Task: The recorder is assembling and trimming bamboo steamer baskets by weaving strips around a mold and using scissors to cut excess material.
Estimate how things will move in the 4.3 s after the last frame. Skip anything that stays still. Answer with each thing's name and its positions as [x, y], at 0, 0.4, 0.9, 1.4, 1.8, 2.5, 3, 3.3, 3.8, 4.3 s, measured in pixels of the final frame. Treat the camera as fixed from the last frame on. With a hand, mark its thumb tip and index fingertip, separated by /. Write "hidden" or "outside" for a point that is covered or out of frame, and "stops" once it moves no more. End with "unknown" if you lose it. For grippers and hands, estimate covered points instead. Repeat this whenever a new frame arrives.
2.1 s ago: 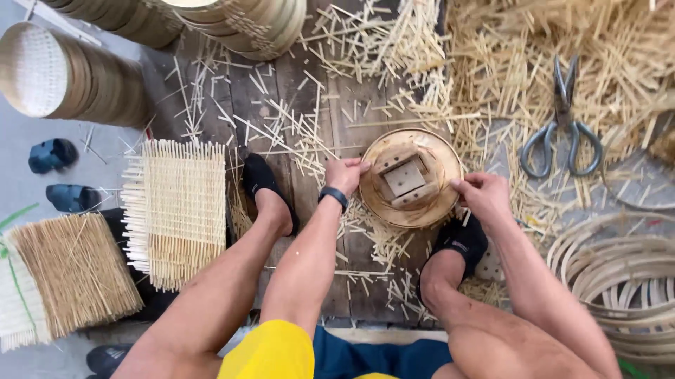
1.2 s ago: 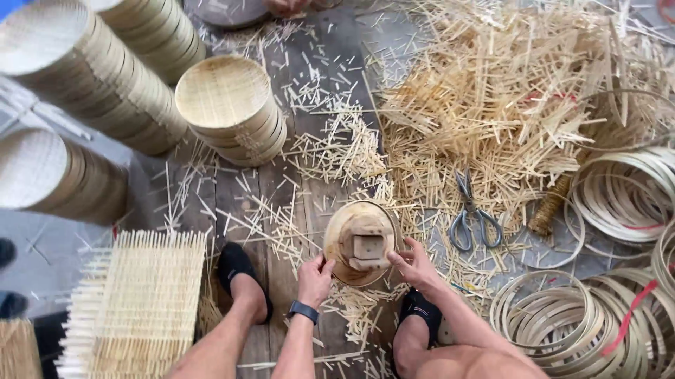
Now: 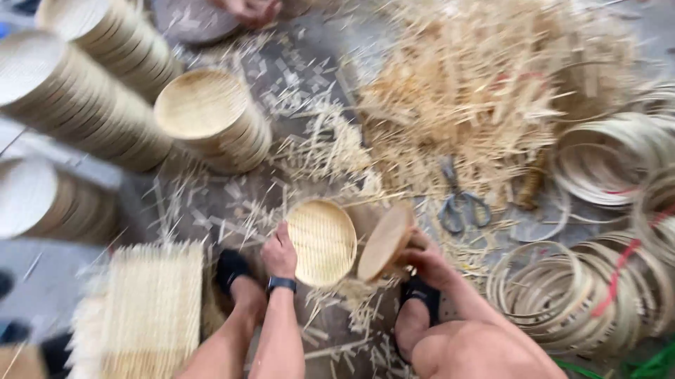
round woven bamboo tray: [320, 242] [285, 226] [314, 231] [319, 228] [325, 191] [183, 95] [183, 96] [189, 99] stops
round wooden mold with block handle: [388, 243] [347, 227] [356, 227] [330, 228] [330, 228] [330, 228] [330, 228] [330, 228] [330, 228] hidden
woven bamboo mat: [153, 311] [153, 311] [153, 311] [153, 311] [153, 311] [153, 311] [153, 311] [153, 311] [91, 277] [328, 233]
left hand: [286, 226]/[286, 239] [225, 219]/[232, 225] [263, 211]/[275, 213] [338, 241]/[324, 219] [309, 232]/[313, 225] [192, 130]/[198, 129] [192, 137]/[182, 116] [192, 274]/[129, 253] [125, 271]/[112, 272] [332, 285]/[330, 264]
right hand: [404, 255]/[401, 230] [373, 233]/[370, 219] [368, 230]/[362, 224] [376, 252]/[375, 249] [377, 253]/[379, 252] [382, 253]/[384, 253] [384, 254]/[385, 252] [383, 257]/[384, 255] [382, 256]/[384, 253] [365, 233]/[365, 224]

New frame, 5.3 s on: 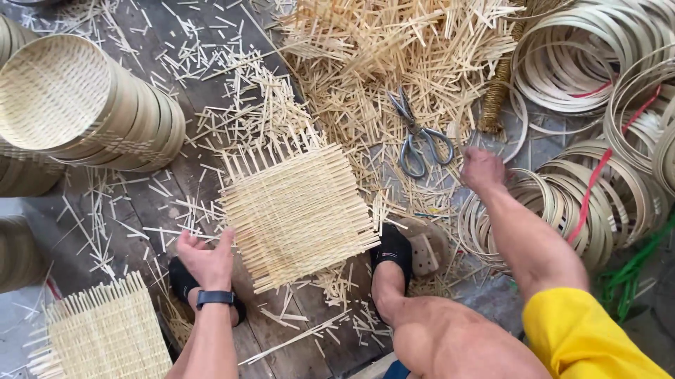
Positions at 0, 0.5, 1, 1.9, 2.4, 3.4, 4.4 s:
woven bamboo mat: [297, 214] [297, 214] [297, 214] [297, 214] [297, 214] [297, 214] [295, 231]
thin bamboo hoop: [496, 126] [332, 224] [274, 323] [280, 262] [283, 253] [273, 263] [257, 226]
left hand: [230, 230]/[185, 231] [265, 205]/[287, 192] [201, 258]/[216, 274] [253, 264]/[243, 254] [256, 262]/[249, 257] [254, 262]/[243, 256] [247, 188]/[252, 192]
right hand: [466, 157]/[463, 153] [419, 200]/[410, 205] [325, 184]/[352, 208] [329, 221]/[328, 213] [328, 214]/[331, 207] [317, 221]/[318, 208] [264, 185]/[263, 185]

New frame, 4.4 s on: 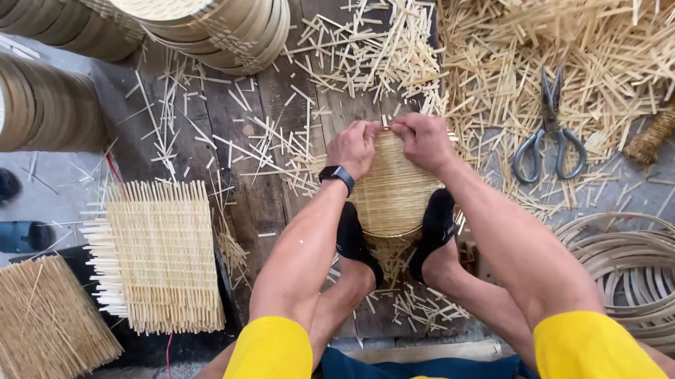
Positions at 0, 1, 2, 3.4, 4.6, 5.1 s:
round wooden mold with block handle: hidden hidden [399, 171] [403, 175] [422, 187] [411, 188]
woven bamboo mat: [392, 184] [388, 194] [405, 168] [409, 176] [423, 195] [410, 193]
large metal scissors: [550, 131] [550, 131] [539, 131] [499, 183] [465, 159] [465, 159]
left hand: [377, 122]/[377, 127] [339, 158]/[342, 166] [411, 189]/[362, 156] [423, 201]/[385, 148] [413, 217]/[427, 161] [404, 223]/[436, 169]
right hand: [396, 125]/[393, 124] [350, 150]/[382, 140] [536, 175]/[560, 158] [494, 199]/[517, 199] [488, 173]/[505, 158] [494, 164]/[502, 159]

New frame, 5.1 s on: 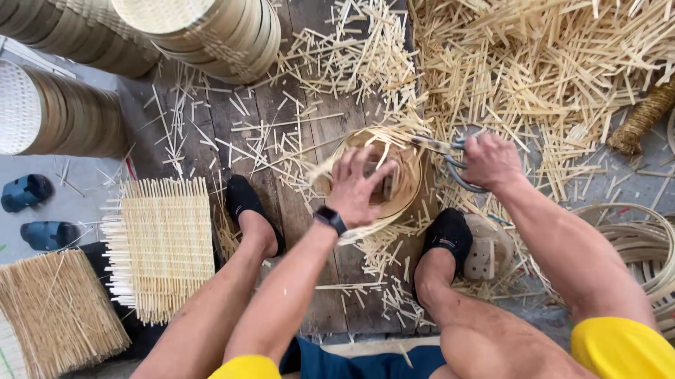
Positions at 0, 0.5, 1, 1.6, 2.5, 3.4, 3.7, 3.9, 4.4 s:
large metal scissors: [448, 153] [441, 150] [458, 152] [454, 154] [463, 168] [456, 174] [455, 171] [440, 176] [437, 170]
left hand: [376, 210]/[396, 155] [391, 189]/[350, 148] [384, 205]/[366, 143] [395, 187]/[344, 148] [385, 195]/[360, 146] [412, 186]/[374, 152] [403, 200]/[389, 156] [402, 206]/[394, 158] [394, 208]/[397, 173]
right hand: [468, 154]/[477, 149] [466, 163]/[477, 150] [468, 162]/[489, 154] [466, 166]/[485, 154] [468, 169]/[478, 146] [463, 185]/[474, 170] [466, 172]/[477, 164] [449, 174]/[464, 153] [452, 168]/[464, 152]

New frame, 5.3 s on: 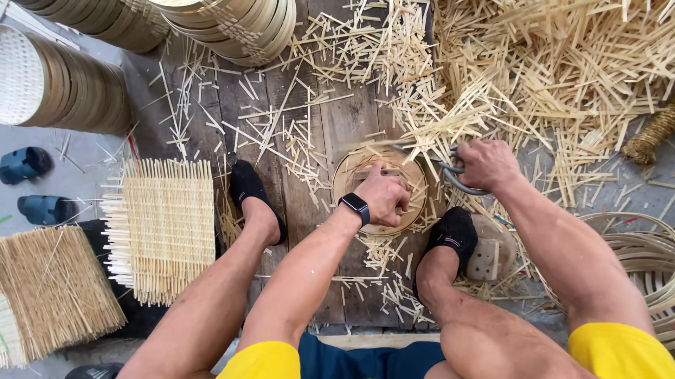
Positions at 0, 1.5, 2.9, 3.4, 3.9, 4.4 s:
round wooden mold with block handle: [382, 188] [390, 193] [422, 167] [446, 176] [516, 166] [519, 161]
woven bamboo mat: [382, 188] [390, 193] [405, 157] [380, 162] [366, 141] outside
large metal scissors: [445, 161] [531, 136] [531, 136] [531, 136] hidden hidden
left hand: [396, 220]/[402, 212] [343, 159]/[341, 166] [386, 170]/[374, 153] [335, 144]/[349, 153] [341, 188]/[354, 180] outside
right hand: [457, 164]/[471, 161] [430, 195]/[442, 204] [407, 183]/[448, 154] [475, 194]/[461, 164] [499, 173]/[564, 147] [502, 172]/[571, 141]

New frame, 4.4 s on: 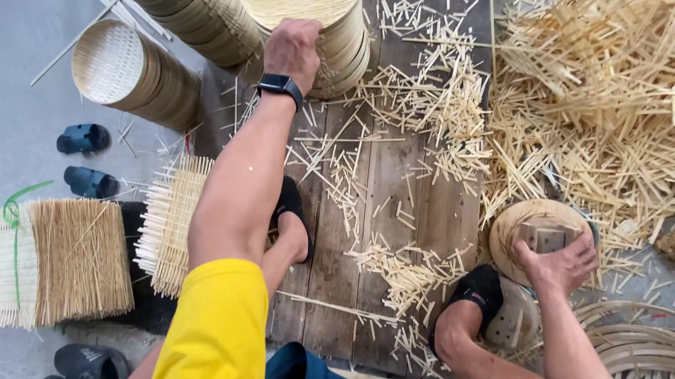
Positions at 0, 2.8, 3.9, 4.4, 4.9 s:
round wooden mold with block handle: [541, 240] [579, 257] stops
woven bamboo mat: [301, 8] outside outside outside hidden
left hand: [309, 33]/[317, 33] [409, 292]/[407, 288] [416, 267]/[417, 255] outside/[316, 350] [224, 330]/[222, 313]

